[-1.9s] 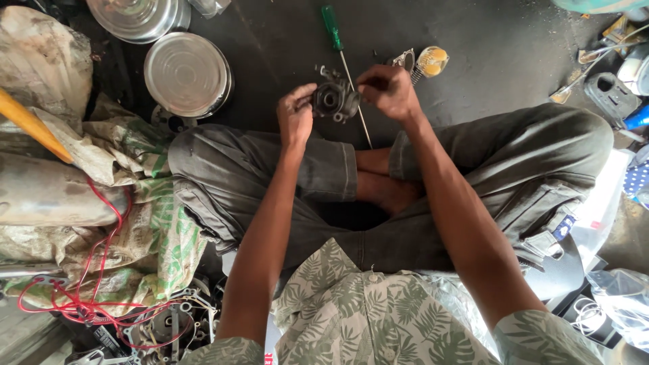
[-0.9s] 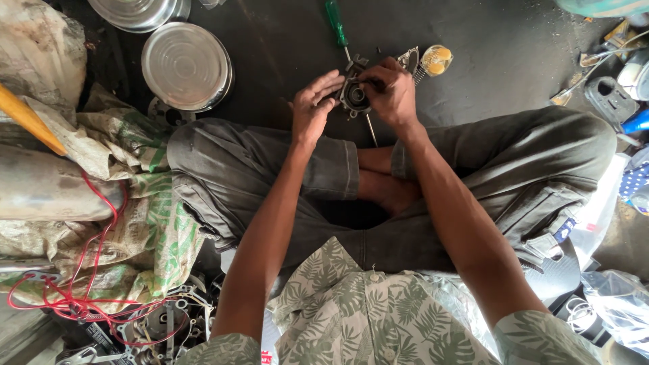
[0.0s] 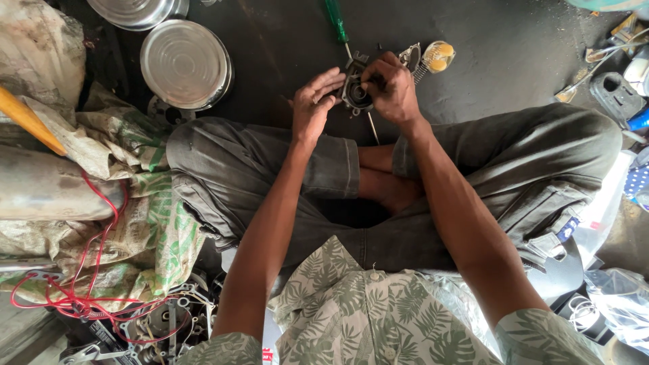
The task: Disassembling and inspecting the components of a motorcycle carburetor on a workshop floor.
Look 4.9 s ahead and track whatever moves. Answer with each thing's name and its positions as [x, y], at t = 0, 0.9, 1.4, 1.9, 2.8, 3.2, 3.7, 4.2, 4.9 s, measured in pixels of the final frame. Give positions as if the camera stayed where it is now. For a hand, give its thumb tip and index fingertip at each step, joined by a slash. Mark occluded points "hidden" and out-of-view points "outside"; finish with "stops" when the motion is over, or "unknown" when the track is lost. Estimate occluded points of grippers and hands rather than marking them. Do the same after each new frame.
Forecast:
metal carburetor body: [357, 88] [355, 89] [355, 87] [352, 87] [352, 91] [355, 90] [356, 91] [341, 111] [341, 111]
carburetor slide with black rubber diaphragm and needle: [358, 92] [359, 91] [359, 91] [358, 90] [348, 94] [347, 94] [336, 90] [334, 91] [332, 83]
left hand: [332, 99]/[337, 68] [340, 104]/[344, 69] [347, 107]/[347, 65] [355, 110]/[347, 66] [342, 89]/[334, 85] [337, 86]/[331, 83] [316, 74]/[317, 75] [313, 72]/[319, 75] [312, 73]/[320, 63]
right hand: [366, 84]/[368, 77] [363, 80]/[365, 72] [368, 70]/[371, 64] [383, 64]/[368, 83] [368, 83]/[362, 80] [365, 84]/[362, 80] [371, 85]/[367, 80] [361, 94]/[359, 83] [362, 83]/[363, 88]

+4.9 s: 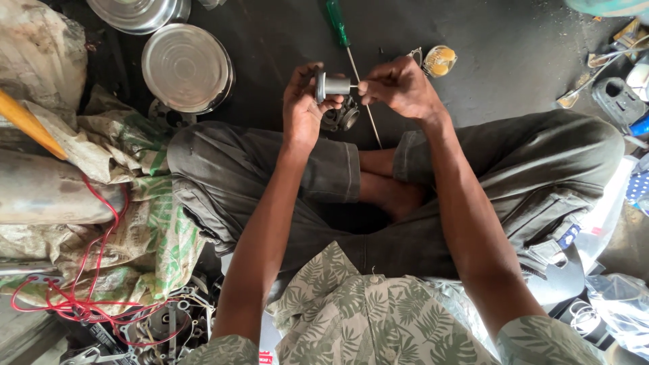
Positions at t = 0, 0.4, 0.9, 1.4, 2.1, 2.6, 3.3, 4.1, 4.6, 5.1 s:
carburetor slide with black rubber diaphragm and needle: [332, 86] [330, 85] [330, 85] [325, 87] [341, 71] [353, 93] [322, 72] [326, 73] [336, 73] [335, 80]
left hand: [312, 76]/[319, 66] [319, 86]/[321, 61] [321, 86]/[323, 64] [317, 80]/[318, 73] [323, 83]/[330, 60] [356, 106]/[354, 75] [331, 83]/[319, 80] [322, 80]/[317, 65] [326, 80]/[323, 76] [327, 79]/[325, 88]
right hand: [362, 85]/[362, 90] [359, 83]/[360, 82] [359, 83]/[361, 78] [353, 85]/[356, 85] [365, 74]/[362, 87] [363, 83]/[351, 86] [326, 103]/[328, 110] [333, 95]/[332, 102] [345, 88]/[336, 101] [341, 92]/[337, 109]

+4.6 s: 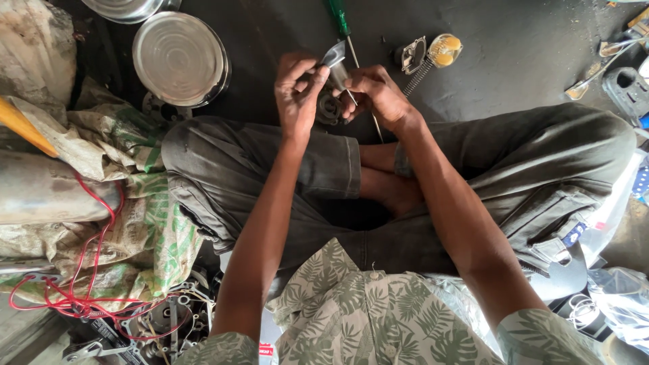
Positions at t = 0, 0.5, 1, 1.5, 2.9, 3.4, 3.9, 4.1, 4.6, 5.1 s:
carburetor slide with black rubber diaphragm and needle: [336, 64] [335, 71] [350, 69] [350, 68] [346, 74] [340, 79] [335, 76] [335, 76] [337, 77] [350, 79]
left hand: [326, 70]/[323, 66] [326, 70]/[325, 79] [348, 85]/[344, 74] [336, 86]/[336, 83] [353, 87]/[340, 55] [355, 92]/[336, 58] [351, 84]/[329, 64] [350, 83]/[330, 68] [351, 84]/[323, 68] [370, 89]/[339, 59]
right hand: [345, 80]/[336, 93] [341, 84]/[337, 101] [342, 88]/[339, 73] [340, 93]/[341, 77] [343, 88]/[340, 70] [338, 98]/[331, 84] [337, 89]/[330, 79] [339, 89]/[331, 76] [344, 87]/[334, 75] [341, 96]/[344, 89]

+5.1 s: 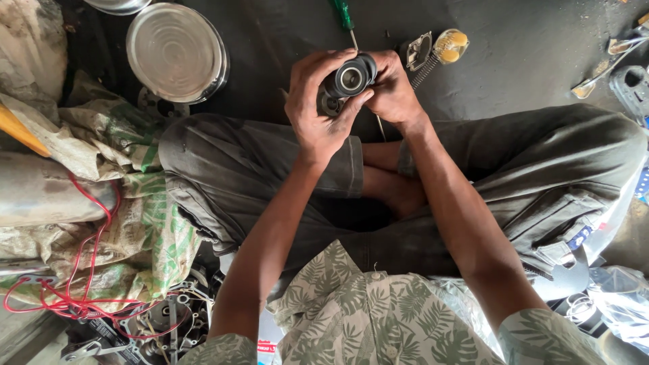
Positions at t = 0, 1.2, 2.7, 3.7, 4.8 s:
carburetor slide with black rubber diaphragm and needle: [352, 77] [321, 57] [316, 57] stops
left hand: [373, 87]/[342, 56] [306, 64]/[318, 62] [299, 58]/[312, 51] stops
right hand: [343, 93]/[345, 86] [330, 77]/[332, 47] [340, 72]/[342, 66] [338, 70]/[338, 59] [339, 76]/[340, 65]

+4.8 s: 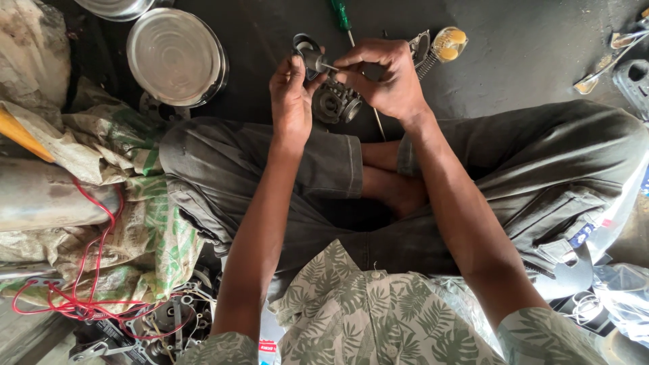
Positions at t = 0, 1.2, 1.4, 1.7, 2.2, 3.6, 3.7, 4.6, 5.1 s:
carburetor slide with black rubber diaphragm and needle: [310, 57] [332, 58] [335, 59] [340, 64] [341, 65] [342, 67] [339, 65] [341, 55] [337, 64]
left hand: [296, 57]/[309, 55] [330, 66]/[330, 72] [330, 67]/[327, 75] [360, 86]/[338, 61] [331, 69]/[328, 63] [347, 87]/[330, 53] [342, 85]/[328, 55] [311, 70]/[315, 70] [338, 76]/[331, 70]
right hand: [337, 76]/[338, 65] [368, 47]/[362, 41] [366, 57]/[357, 45] [350, 76]/[350, 55] [347, 74]/[347, 57] [351, 73]/[351, 55] [349, 71]/[349, 54] [352, 52]/[355, 47] [351, 44]/[361, 65]

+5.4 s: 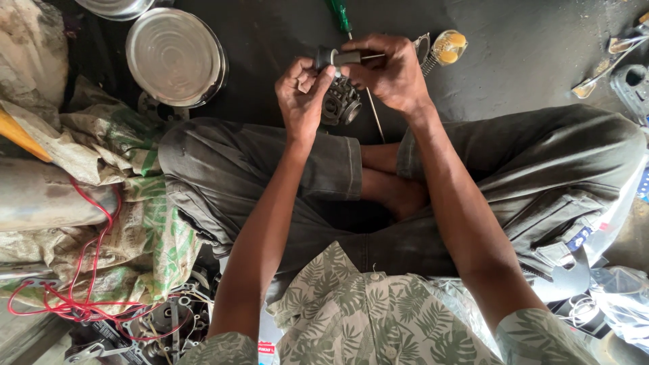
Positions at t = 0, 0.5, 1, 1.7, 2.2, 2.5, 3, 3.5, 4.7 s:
carburetor slide with black rubber diaphragm and needle: [334, 59] [351, 57] [381, 77] [365, 88] [359, 69] [354, 76] [350, 82] [359, 74] [343, 81]
left hand: [333, 68]/[326, 70] [350, 76]/[339, 57] [378, 100]/[351, 53] [370, 98]/[354, 56] [338, 74]/[336, 80] [337, 70]/[333, 83] [323, 64]/[330, 90] [309, 61]/[311, 70] [317, 61]/[326, 88]
right hand: [342, 67]/[343, 51] [366, 49]/[358, 68] [394, 57]/[368, 66] [373, 68]/[361, 71] [381, 49]/[378, 56] [371, 55]/[368, 60] [366, 59]/[362, 67] [374, 50]/[374, 61] [361, 59]/[349, 76]

